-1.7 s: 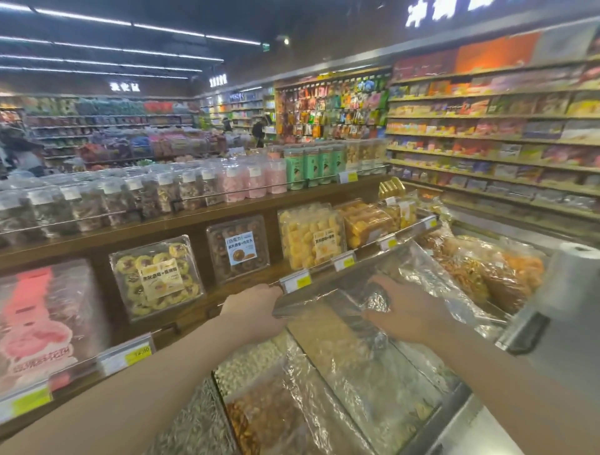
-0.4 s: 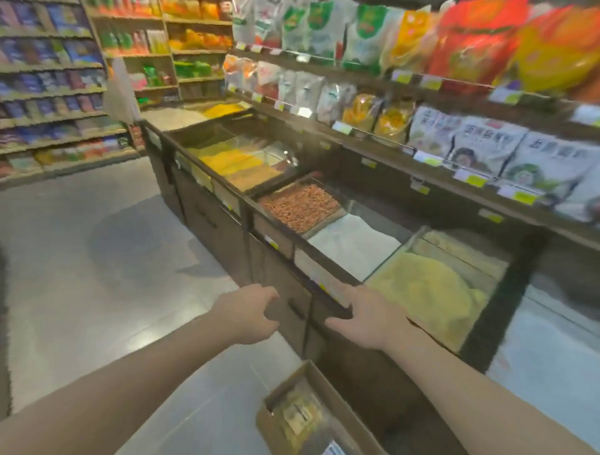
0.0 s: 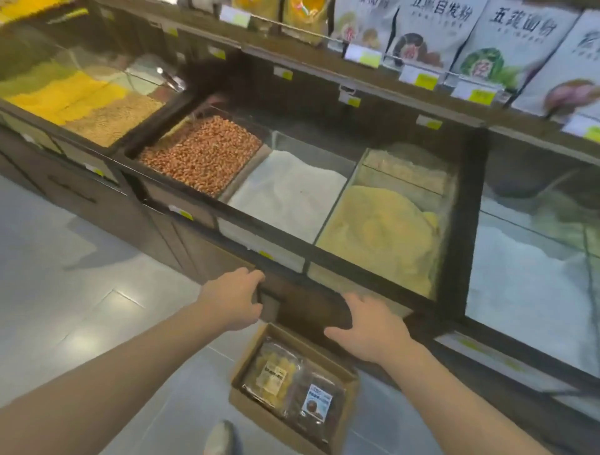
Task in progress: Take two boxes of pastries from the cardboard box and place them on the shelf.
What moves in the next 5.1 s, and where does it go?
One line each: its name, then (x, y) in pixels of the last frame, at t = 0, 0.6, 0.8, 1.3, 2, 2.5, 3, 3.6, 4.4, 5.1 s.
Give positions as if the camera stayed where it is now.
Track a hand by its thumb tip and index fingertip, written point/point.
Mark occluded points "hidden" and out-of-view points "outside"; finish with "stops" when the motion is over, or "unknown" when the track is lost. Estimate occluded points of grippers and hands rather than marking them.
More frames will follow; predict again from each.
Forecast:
clear box of yellow coconut cookies: (273, 375) (273, 375) (273, 375) (272, 375) (276, 372) (279, 358) (277, 273) (366, 167) (598, 349) hidden
clear box of chocolate almond cookies: (317, 403) (317, 403) (317, 403) (314, 399) (310, 391) (330, 383) (388, 314) outside hidden hidden
left hand: (264, 300)/(265, 277) (262, 380)/(266, 368) (263, 384)/(264, 372) (269, 382)/(257, 371) (271, 370)/(267, 363) (264, 359)/(274, 345) (254, 277)/(258, 252) (315, 167)/(330, 121) (552, 298)/(598, 268) unknown
right hand: (325, 323)/(340, 286) (319, 407)/(332, 399) (319, 412)/(328, 409) (308, 409)/(332, 415) (317, 406)/(329, 393) (343, 405)/(353, 390) (418, 336)/(438, 306) outside unknown

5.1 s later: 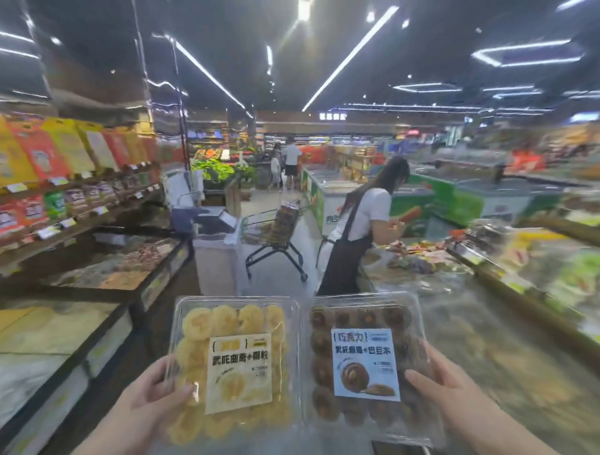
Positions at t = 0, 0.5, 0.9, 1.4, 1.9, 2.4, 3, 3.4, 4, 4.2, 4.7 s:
clear box of yellow coconut cookies: (235, 371) (410, 328) (512, 316) outside outside outside outside outside outside outside outside
clear box of chocolate almond cookies: (368, 366) (530, 357) outside outside outside outside outside outside outside outside outside
left hand: (201, 388)/(200, 350) (398, 338)/(375, 312) (493, 310)/(470, 291) outside outside outside outside outside outside outside outside
right hand: (404, 376)/(410, 339) (593, 369)/(590, 338) outside outside outside outside outside outside outside outside outside

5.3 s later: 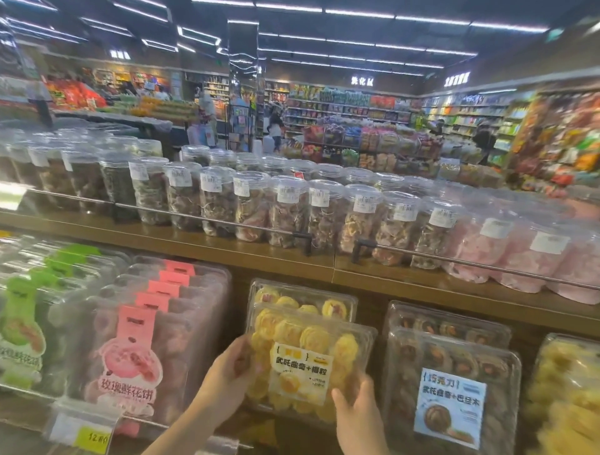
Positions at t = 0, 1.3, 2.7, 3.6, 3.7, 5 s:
clear box of yellow coconut cookies: (305, 366) (303, 398) hidden hidden hidden hidden
left hand: (255, 369)/(261, 341) (242, 403)/(258, 347) unknown
right hand: (338, 387)/(356, 364) (379, 437)/(387, 354) unknown

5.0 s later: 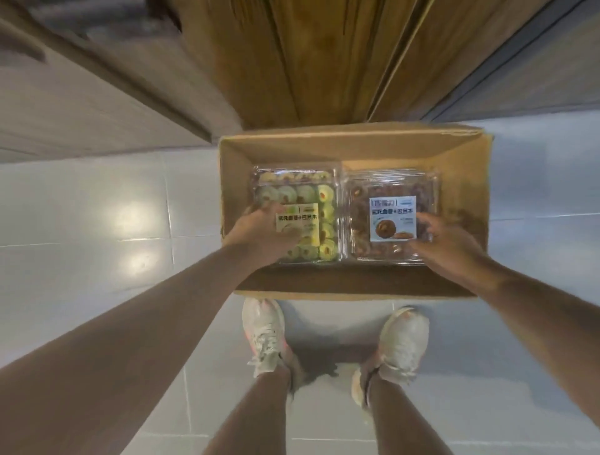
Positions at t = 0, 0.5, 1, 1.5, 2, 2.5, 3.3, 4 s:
clear box of green matcha cookies: (296, 221) (298, 221) (314, 213) (302, 215) hidden hidden hidden hidden
left hand: (300, 237)/(285, 207) (285, 236)/(260, 190) (303, 226)/(274, 176) (282, 223)/(261, 162) unknown
right hand: (403, 243)/(408, 220) (396, 237)/(418, 214) (390, 226)/(417, 200) (419, 242)/(435, 201) unknown

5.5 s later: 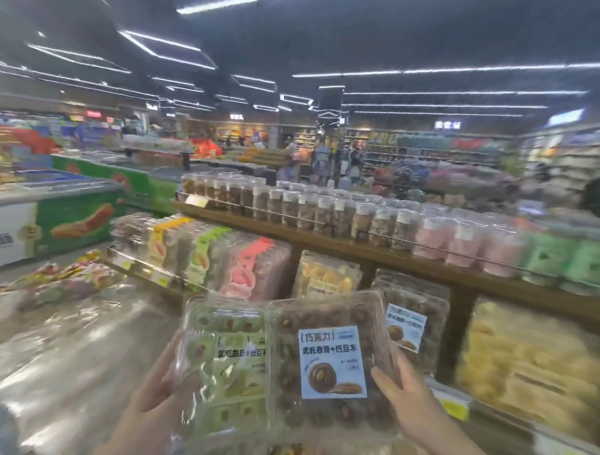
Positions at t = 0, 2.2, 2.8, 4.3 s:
clear box of green matcha cookies: hidden (334, 309) (319, 314) (302, 298)

